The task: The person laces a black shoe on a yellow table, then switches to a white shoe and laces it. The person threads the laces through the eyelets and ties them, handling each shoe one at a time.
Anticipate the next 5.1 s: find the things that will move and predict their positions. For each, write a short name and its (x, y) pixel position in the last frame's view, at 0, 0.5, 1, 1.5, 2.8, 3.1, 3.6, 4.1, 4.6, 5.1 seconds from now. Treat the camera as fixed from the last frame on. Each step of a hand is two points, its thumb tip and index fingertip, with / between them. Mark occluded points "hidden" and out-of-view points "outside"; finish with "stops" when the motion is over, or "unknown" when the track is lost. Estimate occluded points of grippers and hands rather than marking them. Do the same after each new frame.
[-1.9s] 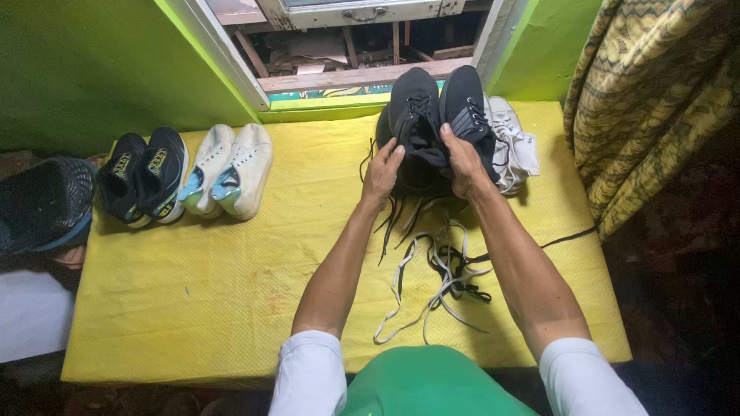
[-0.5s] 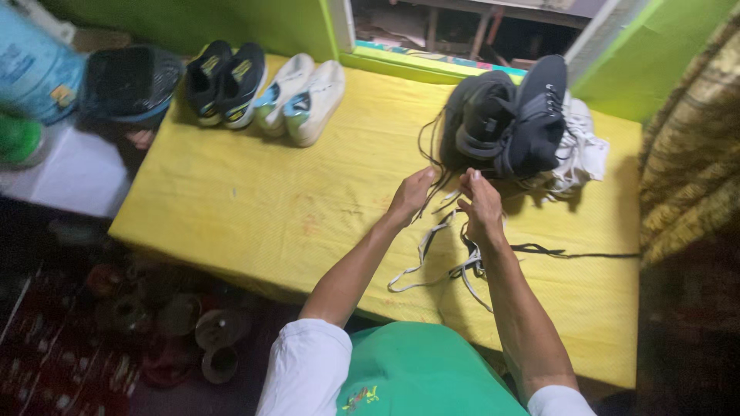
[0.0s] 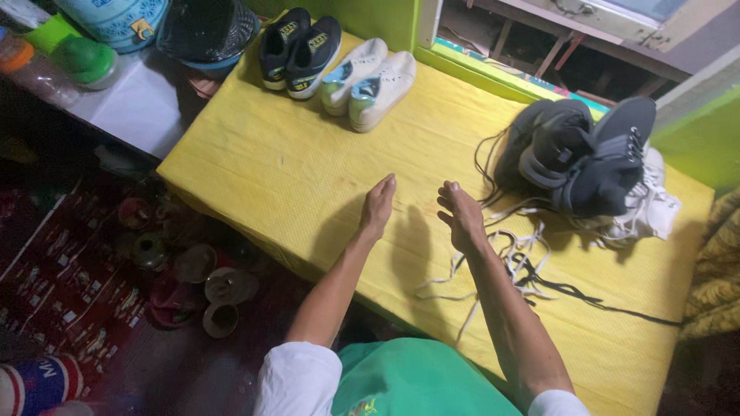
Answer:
white sneaker with blue lining: (383, 91) (383, 91) (397, 85) (397, 88) (448, 211) (461, 207) (464, 210) (463, 211) (462, 209) (466, 225)
white shoelace: (456, 270) (456, 270) (456, 270) (456, 270) (456, 270) (474, 283) (484, 279) stops
left hand: (392, 178)/(393, 174) (355, 127)/(357, 125) (366, 106)/(366, 82) (371, 110)/(371, 96) (430, 261)/(428, 236) (454, 268)/(458, 256) (477, 271)/(483, 261) (466, 251)/(469, 236) (454, 252)/(461, 228) (457, 264)/(459, 247)
right hand: (455, 186)/(445, 186) (409, 140)/(406, 145) (379, 108)/(381, 88) (386, 115)/(392, 101) (486, 258)/(484, 246) (501, 264)/(496, 257) (508, 242)/(509, 234) (510, 241)/(506, 234) (506, 239)/(507, 235) (501, 238)/(503, 243)

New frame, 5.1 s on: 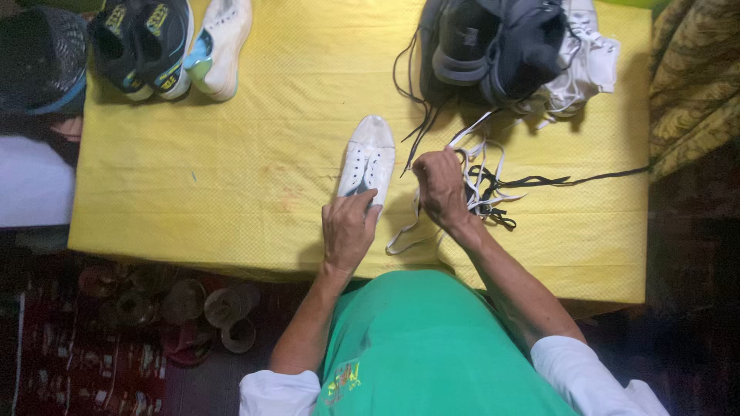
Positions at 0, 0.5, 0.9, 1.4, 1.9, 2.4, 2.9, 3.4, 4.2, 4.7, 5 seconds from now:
white shoelace: (416, 210) (416, 210) (416, 210) (416, 210) (420, 214) (414, 179) (419, 160) (409, 158) (400, 175) (394, 187) (389, 176)
left hand: (380, 208)/(374, 190) (388, 191)/(388, 175) (388, 199)/(388, 182) (402, 196)/(402, 178) (387, 189)/(388, 172) (416, 195)/(407, 155) (344, 173)/(354, 146) (308, 164)/(301, 140) (373, 171)/(370, 144) (379, 172)/(375, 147) (362, 168)/(355, 148)
right hand: (415, 161)/(418, 166) (425, 173)/(425, 170) (463, 148)/(463, 137) (458, 128)/(463, 104) (418, 191)/(414, 193) (422, 175)/(423, 173) (481, 138)/(479, 138) (508, 146)/(506, 147) (415, 174)/(413, 176) (398, 186)/(396, 165) (398, 182)/(393, 176)

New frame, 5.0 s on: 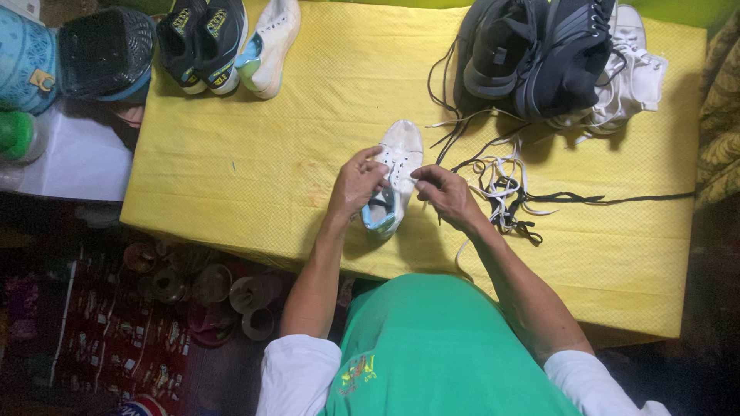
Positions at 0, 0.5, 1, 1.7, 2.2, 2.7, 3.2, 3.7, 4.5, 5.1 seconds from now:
white shoelace: (409, 179) (423, 163) (427, 156) (424, 155) (425, 154) (423, 151) (423, 153) (402, 149) (393, 135) (378, 154)
left hand: (385, 170)/(380, 150) (397, 157)/(394, 134) (399, 159)/(392, 126) (401, 155)/(387, 128) (400, 151)/(384, 125) (403, 159)/(390, 128) (396, 151)/(391, 118) (386, 140)/(370, 108) (390, 162)/(374, 117) (368, 149)/(350, 124)
right hand: (420, 186)/(415, 179) (426, 160)/(426, 165) (433, 153)/(430, 160) (426, 153)/(427, 158) (427, 153)/(427, 159) (424, 152)/(426, 154) (430, 155)/(425, 156) (410, 147)/(407, 137) (400, 136)/(396, 138) (387, 154)/(390, 151)

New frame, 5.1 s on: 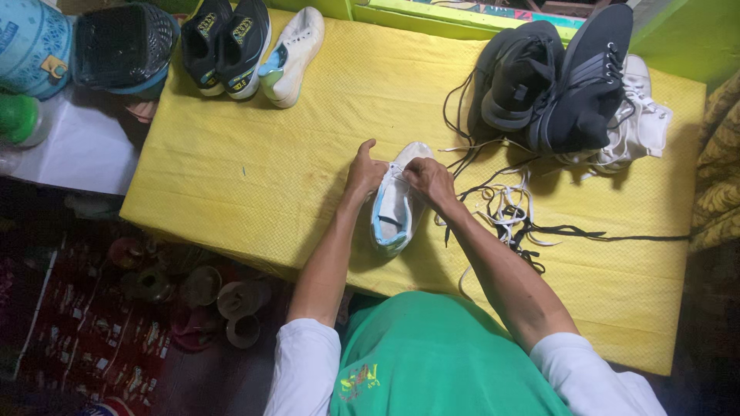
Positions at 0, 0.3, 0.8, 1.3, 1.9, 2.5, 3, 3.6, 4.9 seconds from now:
white sneaker with blue lining: (399, 200) (398, 198) (393, 201) (402, 198) (409, 204) (407, 203) (412, 200) (415, 209) (415, 209)
white shoelace: (401, 172) (399, 170) (398, 169) (395, 169) (387, 171) (411, 174) (393, 174) (416, 174) (432, 172)
left hand: (386, 167)/(370, 141) (389, 166)/(373, 142) (393, 165)/(379, 143) (374, 163)/(356, 146) (315, 164)/(293, 152) (391, 174)/(389, 155) (327, 176)/(323, 164) (396, 173)/(384, 159) (405, 144)/(390, 116)
right hand: (405, 173)/(407, 171) (403, 174)/(405, 171) (404, 170)/(406, 167) (405, 221)/(421, 205) (422, 216)/(433, 204) (419, 216)/(429, 206) (420, 215)/(427, 207) (448, 196)/(457, 178) (463, 152)/(460, 130)

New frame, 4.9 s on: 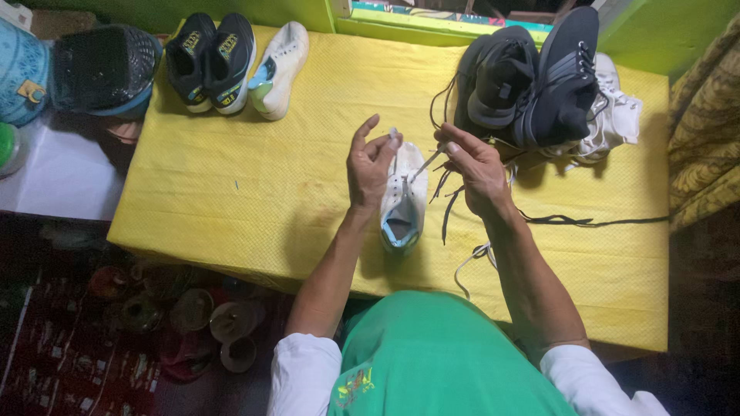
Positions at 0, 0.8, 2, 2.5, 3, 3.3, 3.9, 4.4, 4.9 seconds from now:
white shoelace: (421, 168) (402, 146) (415, 145) (420, 145) (427, 142) (426, 139) (425, 134) (425, 165) (429, 167)
left hand: (394, 142)/(377, 116) (403, 116)/(378, 79) (418, 103)/(393, 55) (422, 105)/(396, 55) (432, 99)/(405, 45) (429, 95)/(401, 43) (422, 100)/(397, 55) (390, 160)/(380, 129) (407, 161)/(404, 133)
right hand: (450, 146)/(444, 126) (426, 138)/(419, 122) (441, 102)/(439, 75) (448, 100)/(442, 74) (457, 100)/(451, 76) (458, 92)/(451, 72) (459, 102)/(452, 82) (488, 95)/(481, 78) (468, 101)/(459, 80)

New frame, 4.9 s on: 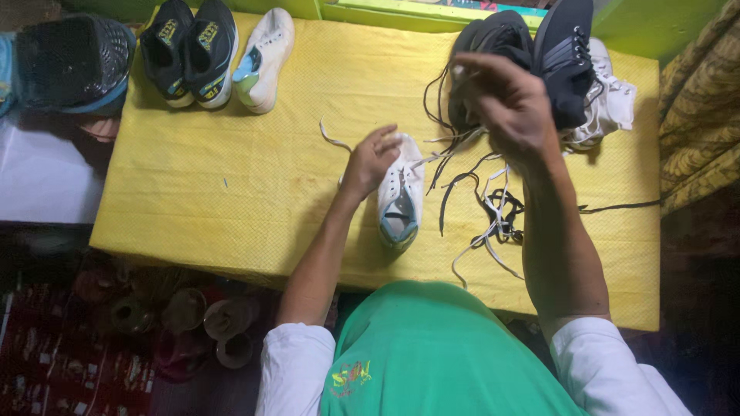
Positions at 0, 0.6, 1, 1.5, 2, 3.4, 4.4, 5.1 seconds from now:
white shoelace: (425, 159) (410, 152) (409, 160) (397, 162) (407, 160) (386, 164) (371, 168) (393, 165)
left hand: (400, 150)/(396, 121) (395, 164)/(395, 139) (392, 158)/(387, 132) (393, 161)/(374, 123) (403, 173)/(382, 134) (379, 163)/(359, 147) (337, 176)/(325, 162) (374, 172)/(368, 146)
right hand: (466, 88)/(457, 65) (432, 145)/(425, 138) (420, 148)/(417, 132) (404, 161)/(405, 159) (420, 154)/(420, 156) (394, 166)/(399, 166) (419, 174)/(418, 171) (430, 161)/(437, 156)

